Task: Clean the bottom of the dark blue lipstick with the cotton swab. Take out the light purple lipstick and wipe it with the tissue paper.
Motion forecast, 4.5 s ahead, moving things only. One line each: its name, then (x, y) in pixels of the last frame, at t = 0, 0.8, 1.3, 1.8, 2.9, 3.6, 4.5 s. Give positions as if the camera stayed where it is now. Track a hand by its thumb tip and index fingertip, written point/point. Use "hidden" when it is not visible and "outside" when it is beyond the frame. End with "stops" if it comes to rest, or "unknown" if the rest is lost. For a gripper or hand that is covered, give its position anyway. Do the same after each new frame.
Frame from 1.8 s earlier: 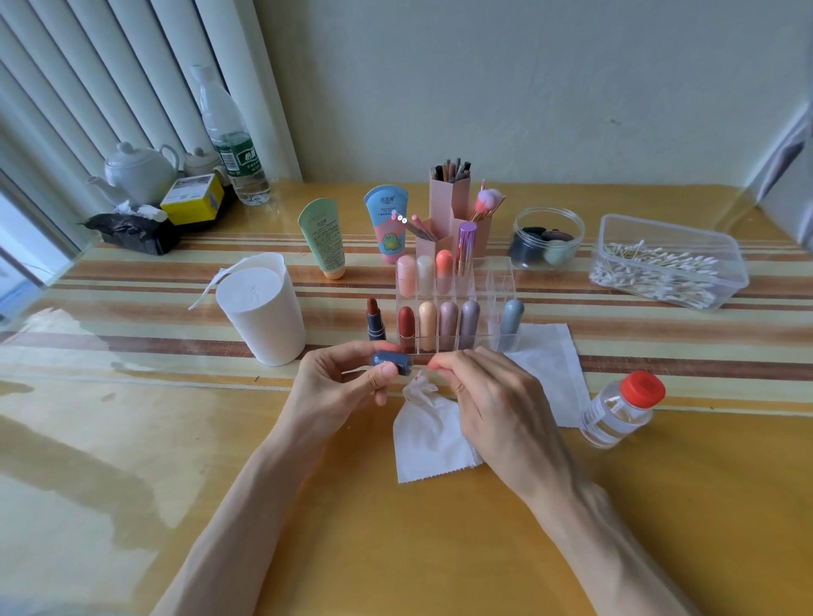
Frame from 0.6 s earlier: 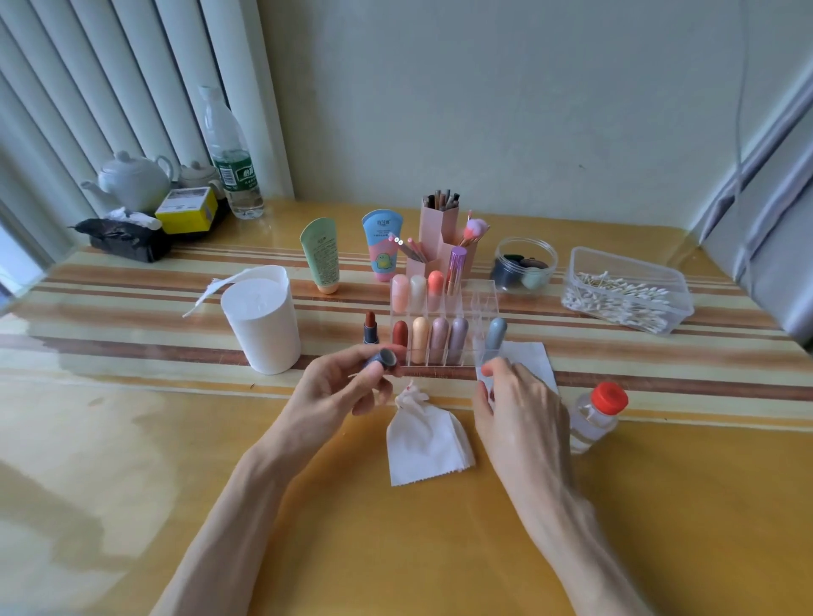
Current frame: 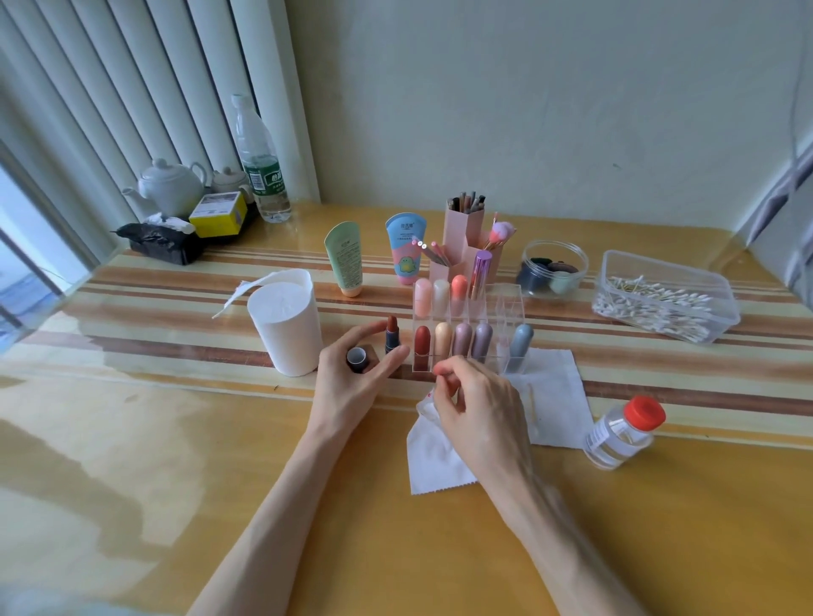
dark blue lipstick cap: (357, 358) (355, 362) (363, 364) (363, 368) (410, 359) (478, 327) (502, 335)
dark blue lipstick: (393, 338) (406, 349) (410, 355) (415, 358) (444, 365) (487, 353) (497, 358)
left hand: (405, 346)/(393, 322) (404, 343)/(408, 350) (407, 344)/(416, 341) (409, 347)/(413, 341) (420, 372)/(408, 349) (486, 348)/(479, 303) (493, 349)/(492, 312)
right hand: (440, 380)/(438, 375) (429, 362)/(412, 358) (429, 363)/(408, 357) (420, 382)/(426, 360) (441, 375)/(440, 351) (464, 397)/(469, 395) (468, 391)/(475, 398)

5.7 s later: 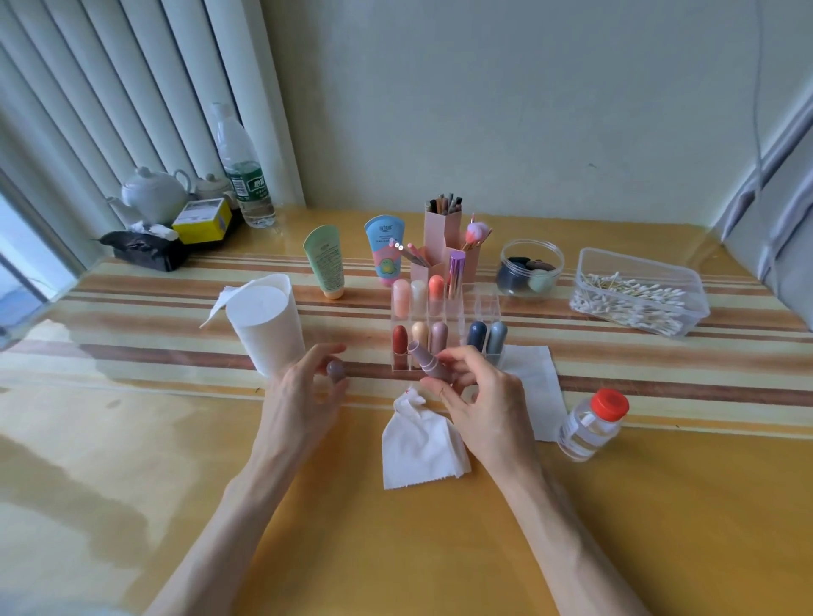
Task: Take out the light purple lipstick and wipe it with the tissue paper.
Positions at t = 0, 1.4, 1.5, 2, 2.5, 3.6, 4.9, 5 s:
light purple lipstick: (428, 362) (403, 367) (399, 366) (396, 357) (362, 344) (411, 360) (431, 356) (439, 356)
crumpled white tissue: (420, 443) (420, 443) (420, 443) (420, 443) (420, 443) (455, 386) (415, 370) (424, 362)
left hand: (344, 379)/(342, 348) (386, 365)/(390, 357) (387, 363)/(393, 357) (397, 369)/(402, 346) (380, 355)/(383, 353) (405, 381)/(419, 385) (411, 379)/(427, 402) (411, 377)/(431, 402)
right hand: (423, 386)/(439, 360) (407, 387)/(413, 371) (409, 383)/(409, 376) (416, 376)/(405, 373) (402, 414)/(414, 398) (443, 357)/(436, 366) (428, 367)/(415, 364) (434, 363)/(422, 364)

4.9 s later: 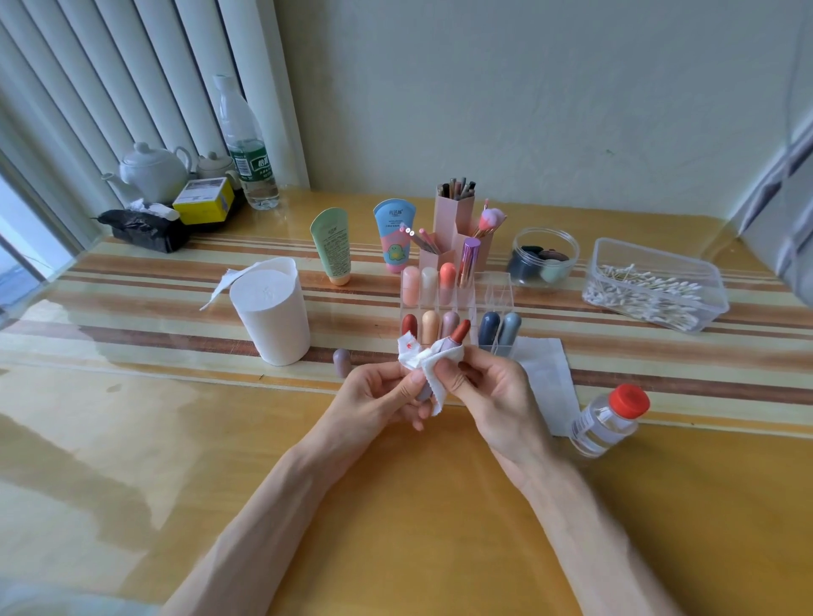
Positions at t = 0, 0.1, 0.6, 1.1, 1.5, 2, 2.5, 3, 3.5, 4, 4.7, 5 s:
crumpled white tissue: (428, 361) (437, 353) (443, 349) (441, 348) (439, 347) (440, 349) (440, 350) (439, 351) (440, 350) (438, 353) (437, 350) (445, 353)
left hand: (424, 370)/(440, 395) (424, 368)/(444, 394) (426, 370)/(446, 387) (429, 374)/(434, 377) (427, 372)/(433, 381) (432, 378)/(431, 379) (428, 371)/(439, 378) (427, 373)/(440, 389) (428, 372)/(442, 388) (425, 371)/(440, 387) (433, 387)/(423, 377) (435, 383)/(433, 379)
right hand: (443, 359)/(428, 354) (449, 355)/(435, 355) (458, 342)/(439, 352) (457, 349)/(439, 349) (454, 349)/(439, 350) (458, 348)/(440, 350) (456, 350)/(441, 343) (458, 349)/(440, 349) (460, 345)/(441, 349) (454, 347)/(438, 350) (447, 351)/(434, 350) (455, 350)/(444, 349)

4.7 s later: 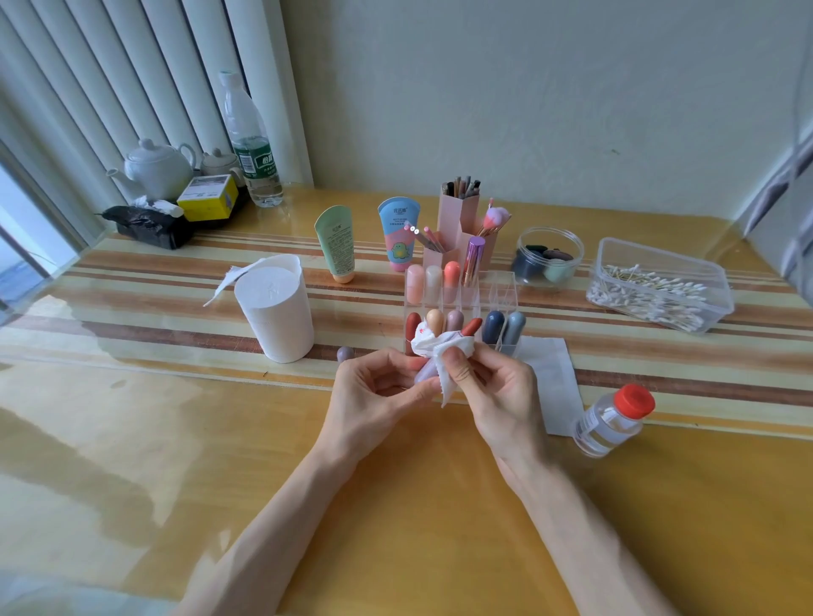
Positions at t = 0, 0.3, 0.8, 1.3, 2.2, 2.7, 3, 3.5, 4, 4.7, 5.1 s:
light purple lipstick: (448, 349) (451, 349) (425, 333) (371, 324) (384, 328) stops
light purple lipstick cap: (344, 354) (344, 354) (344, 354) (344, 354) (346, 359) (390, 352) (413, 365) (406, 361) (406, 360) (408, 363) (408, 369)
crumpled white tissue: (441, 348) (449, 351) (472, 353) (468, 366) (455, 370) (443, 376) (448, 385) (433, 379) (432, 387) (437, 380) (433, 389)
left hand: (437, 385)/(426, 375) (439, 381)/(437, 377) (411, 361)/(433, 351) (381, 339)/(373, 333) (375, 361)/(356, 333) (405, 356)/(390, 346) (423, 376)/(409, 365) (412, 354)/(413, 362) (414, 358)/(410, 357) (405, 357)/(414, 367) (412, 369)/(412, 376)
right hand: (451, 349)/(438, 348) (459, 348)/(448, 347) (477, 340)/(467, 353) (470, 349)/(461, 356) (457, 353)/(450, 358) (456, 357)/(454, 332) (452, 355)/(459, 347) (430, 379)/(429, 353) (433, 381)/(432, 357) (425, 385)/(425, 361) (425, 384)/(414, 366)

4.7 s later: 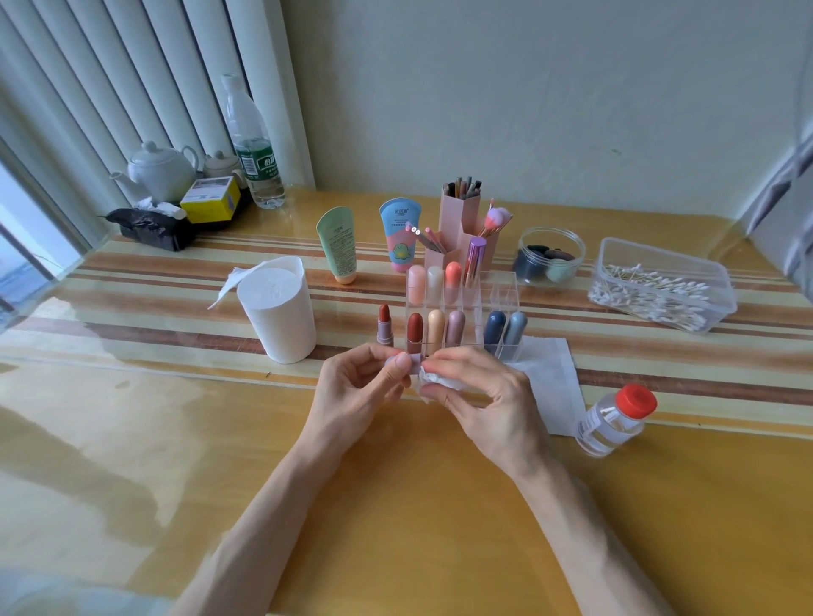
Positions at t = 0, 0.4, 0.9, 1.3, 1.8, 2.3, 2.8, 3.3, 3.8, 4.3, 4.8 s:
light purple lipstick cap: (409, 363) (409, 369) (426, 359) (416, 363) (418, 358) (407, 355) (413, 362) (417, 365) (412, 363) (409, 359) (419, 361)
left hand: (406, 358)/(415, 367) (413, 370)/(413, 376) (408, 350)/(423, 374) (412, 370)/(410, 355) (411, 362)/(416, 345) (400, 357)/(408, 344) (405, 368)/(408, 351) (403, 354)/(423, 367) (411, 366)/(418, 353) (406, 362)/(412, 351) (407, 359)/(421, 356)
right hand: (426, 385)/(426, 361) (426, 385)/(415, 366) (441, 364)/(436, 358) (435, 369)/(424, 371) (433, 375)/(439, 359) (433, 373)/(433, 354) (427, 379)/(429, 357) (426, 378)/(430, 358) (435, 374)/(436, 365) (427, 376)/(424, 356) (434, 372)/(428, 356)

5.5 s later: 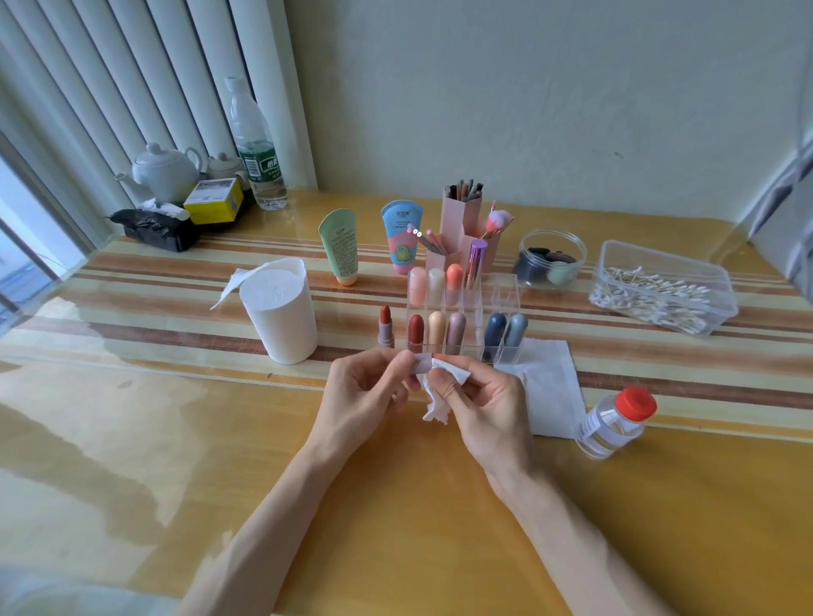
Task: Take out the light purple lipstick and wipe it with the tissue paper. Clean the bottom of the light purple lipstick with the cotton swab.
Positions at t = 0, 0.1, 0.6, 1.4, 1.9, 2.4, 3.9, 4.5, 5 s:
cotton swab: hidden hidden hidden hidden hidden (526, 389) hidden hidden (469, 366)
light purple lipstick cap: (419, 363) (416, 362) (415, 365) (420, 362) (416, 362) (417, 373) (386, 361) (335, 369) hidden
crumpled white tissue: (440, 387) (441, 389) (443, 389) (446, 388) (441, 390) (455, 395) (438, 400) stops
left hand: (407, 356)/(420, 366) (414, 365)/(420, 360) (424, 375)/(419, 364) (415, 364)/(418, 368) (417, 365)/(420, 361) (403, 377)/(419, 364) (394, 361)/(384, 354) (349, 376)/(333, 379) (390, 362)/(369, 336)
right hand: (437, 373)/(431, 357) (436, 371)/(429, 358) (438, 367)/(429, 359) (441, 370)/(434, 359) (435, 373)/(428, 362) (435, 372)/(426, 383) (518, 395)/(526, 380) (524, 397)/(526, 385) (499, 403)/(478, 375)

